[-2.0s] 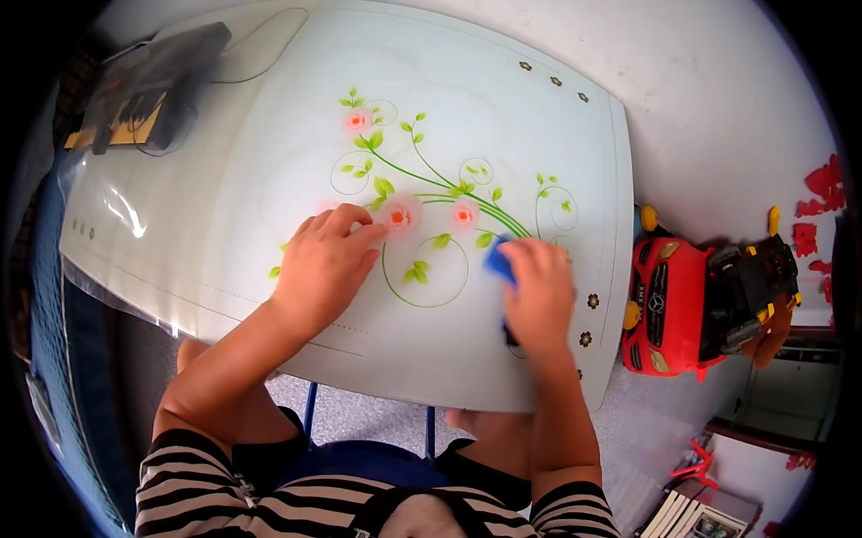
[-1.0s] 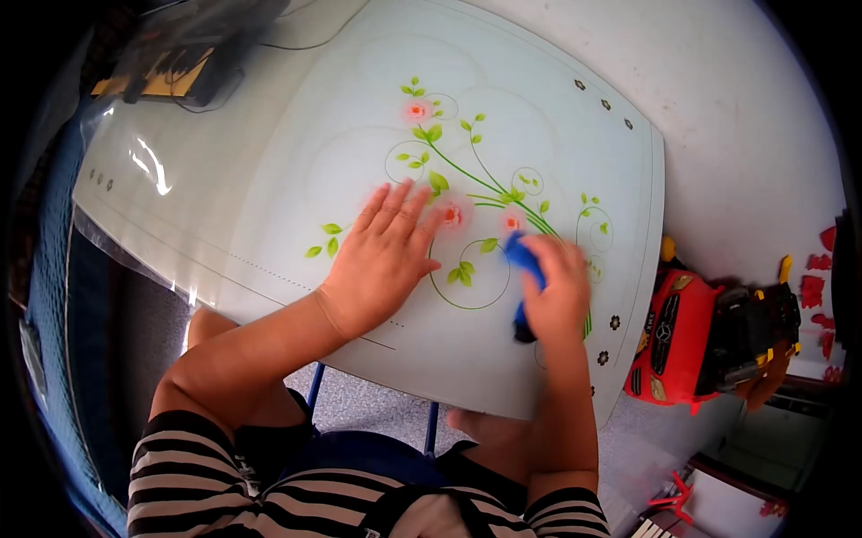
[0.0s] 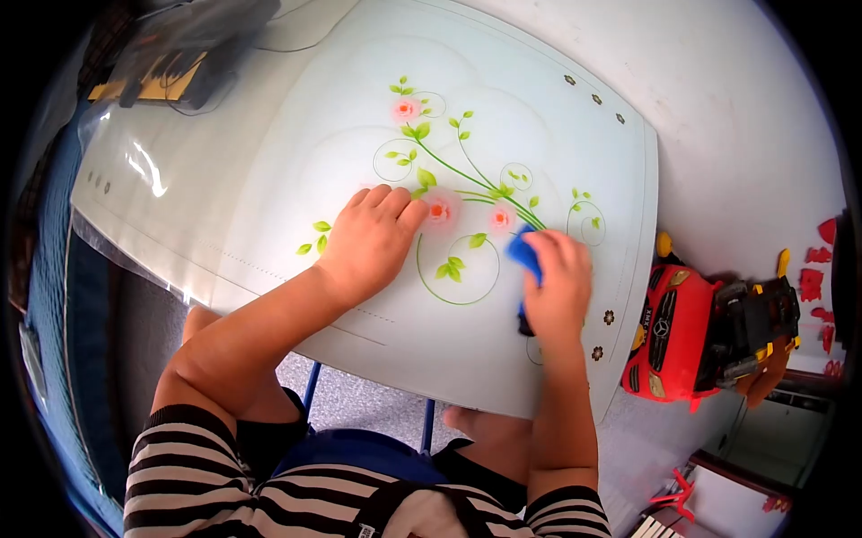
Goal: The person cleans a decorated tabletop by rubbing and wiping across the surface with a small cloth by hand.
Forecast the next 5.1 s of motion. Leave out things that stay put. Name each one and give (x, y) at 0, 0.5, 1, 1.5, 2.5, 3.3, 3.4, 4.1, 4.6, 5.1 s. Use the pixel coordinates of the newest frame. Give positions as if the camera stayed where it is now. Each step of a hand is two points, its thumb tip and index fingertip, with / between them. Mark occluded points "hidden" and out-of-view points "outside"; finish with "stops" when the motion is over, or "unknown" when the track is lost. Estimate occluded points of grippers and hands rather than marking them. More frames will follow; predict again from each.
blue and black cloth: (528, 269) (532, 271) (489, 292) (485, 301) (559, 279) (574, 277) (553, 280) (551, 279) (576, 278) (499, 295)
left hand: (402, 221)/(415, 212) (425, 250)/(433, 241) (435, 267)/(461, 249) (439, 264)/(459, 251) stops
right hand: (531, 267)/(530, 234) (530, 272)/(527, 237) (486, 293)/(475, 267) (495, 299)/(485, 273) (559, 277)/(569, 249) (576, 273)/(588, 247) (562, 275)/(569, 252) (552, 282)/(559, 254) (571, 273)/(581, 248) (502, 296)/(497, 277)

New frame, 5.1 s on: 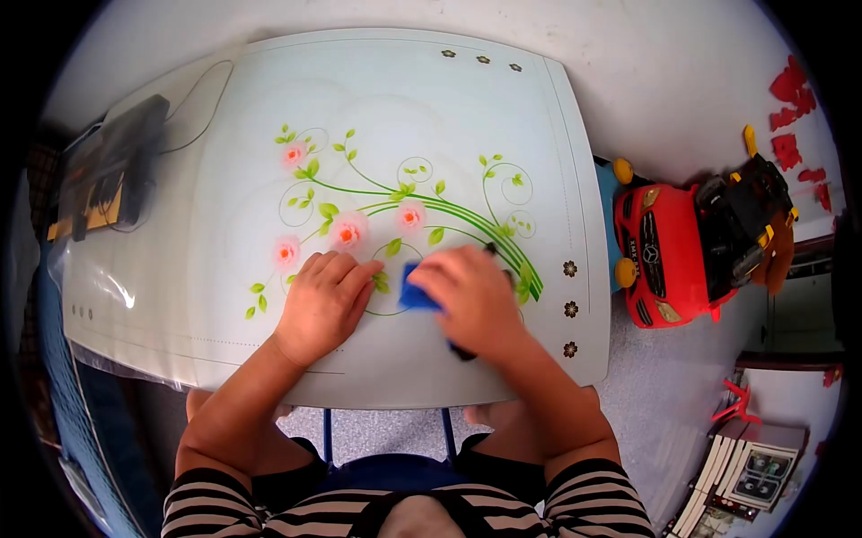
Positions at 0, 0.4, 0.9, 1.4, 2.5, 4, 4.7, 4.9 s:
blue and black cloth: (431, 292) (458, 269) (505, 245) (429, 290) (456, 271) (459, 270) (586, 237) (459, 266)
right hand: (436, 292)/(421, 277) (465, 264)/(452, 243) (499, 244)/(495, 213) (430, 297)/(415, 280) (462, 269)/(449, 246) (464, 270)/(450, 248) (588, 227)/(597, 210) (469, 263)/(454, 242)

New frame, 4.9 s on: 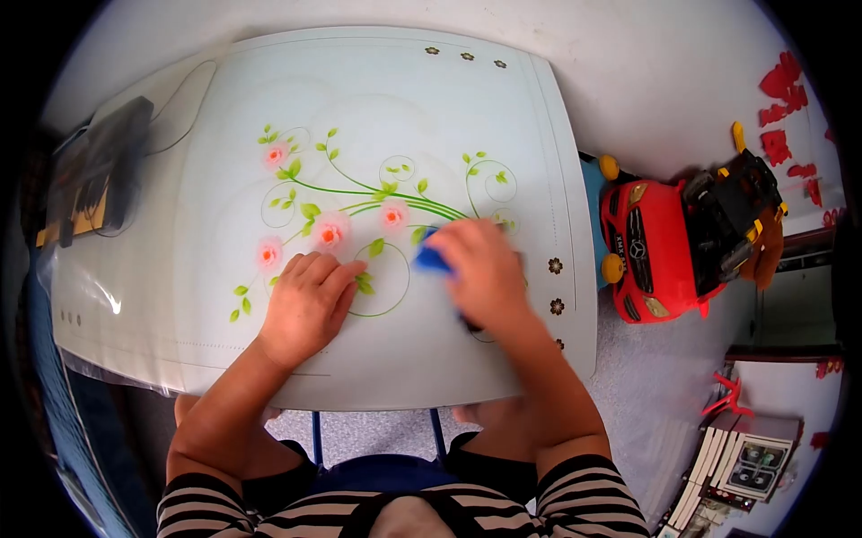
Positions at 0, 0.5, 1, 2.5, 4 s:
blue and black cloth: (442, 265) (520, 236) (440, 271) (477, 257) (504, 253)
right hand: (452, 261)/(436, 241) (521, 225)/(522, 200) (445, 269)/(428, 245) (475, 249)/(475, 223) (499, 239)/(497, 217)

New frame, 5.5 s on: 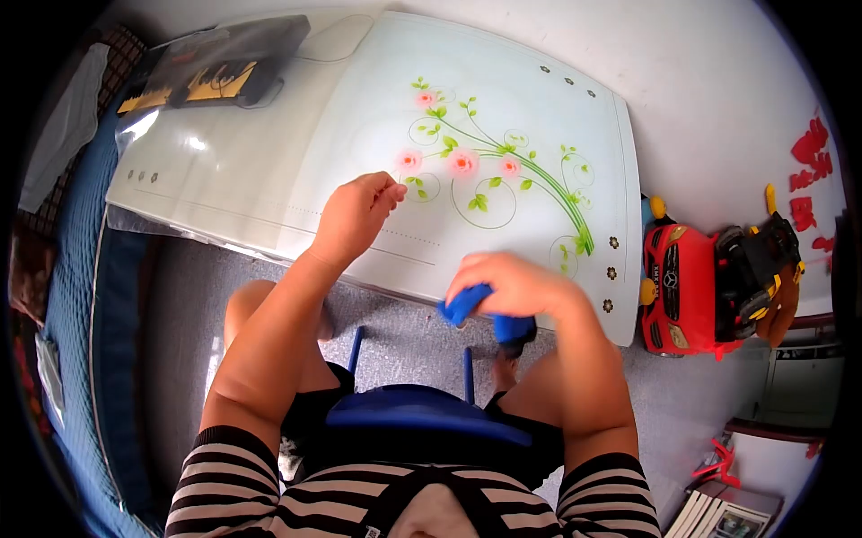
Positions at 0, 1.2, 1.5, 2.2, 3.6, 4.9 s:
blue and black cloth: (488, 312) (484, 242) (536, 211) (525, 213) (506, 221) (522, 207)
left hand: (400, 188)/(393, 198) (452, 190)/(454, 187) (452, 191)/(455, 188) (450, 192)/(455, 188) (450, 192)/(455, 187) (438, 186)/(453, 170)
right hand: (475, 309)/(451, 297) (479, 232)/(467, 216) (538, 200)/(536, 182) (528, 207)/(522, 185) (508, 216)/(498, 194) (525, 203)/(521, 176)

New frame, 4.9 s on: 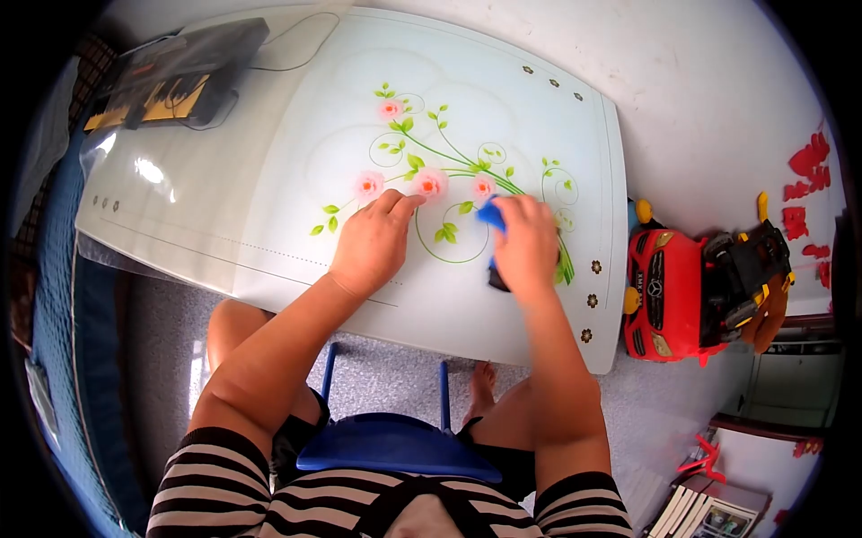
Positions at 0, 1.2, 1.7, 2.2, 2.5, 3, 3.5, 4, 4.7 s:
blue and black cloth: (496, 234) (528, 256) (445, 292) (460, 268) (490, 258) (427, 287) (490, 250) (520, 245) (517, 246)
right hand: (500, 228)/(496, 199) (528, 236)/(526, 217) (444, 282)/(428, 267) (461, 256)/(448, 243) (489, 246)/(481, 225) (424, 282)/(411, 273) (493, 243)/(485, 217) (522, 229)/(521, 205) (517, 230)/(515, 207)

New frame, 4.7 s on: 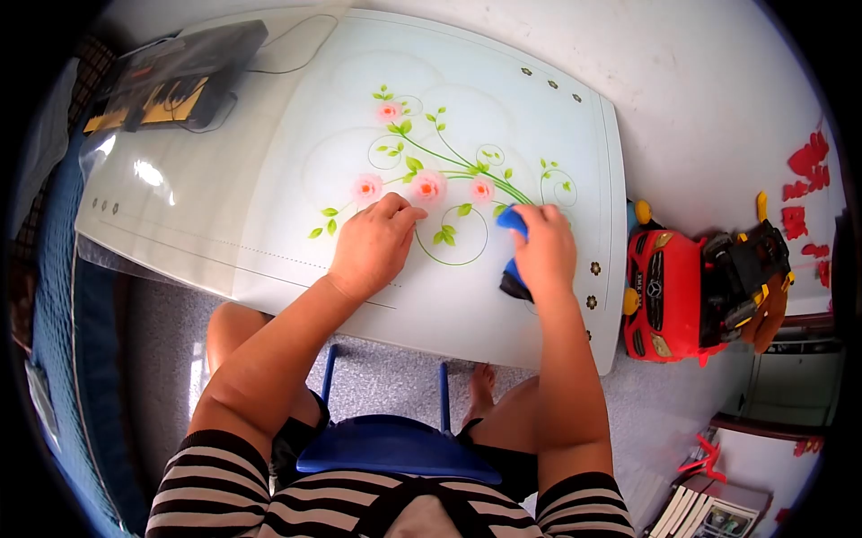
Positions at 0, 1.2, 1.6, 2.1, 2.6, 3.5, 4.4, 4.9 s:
blue and black cloth: (516, 247) (446, 300) (518, 256) (506, 253) (432, 283) (485, 255) (508, 248) (468, 263)
right hand: (516, 232)/(514, 209) (447, 295)/(431, 279) (521, 244)/(518, 220) (509, 238)/(508, 215) (437, 284)/(416, 264) (486, 247)/(481, 221) (510, 236)/(508, 211) (470, 252)/(462, 232)

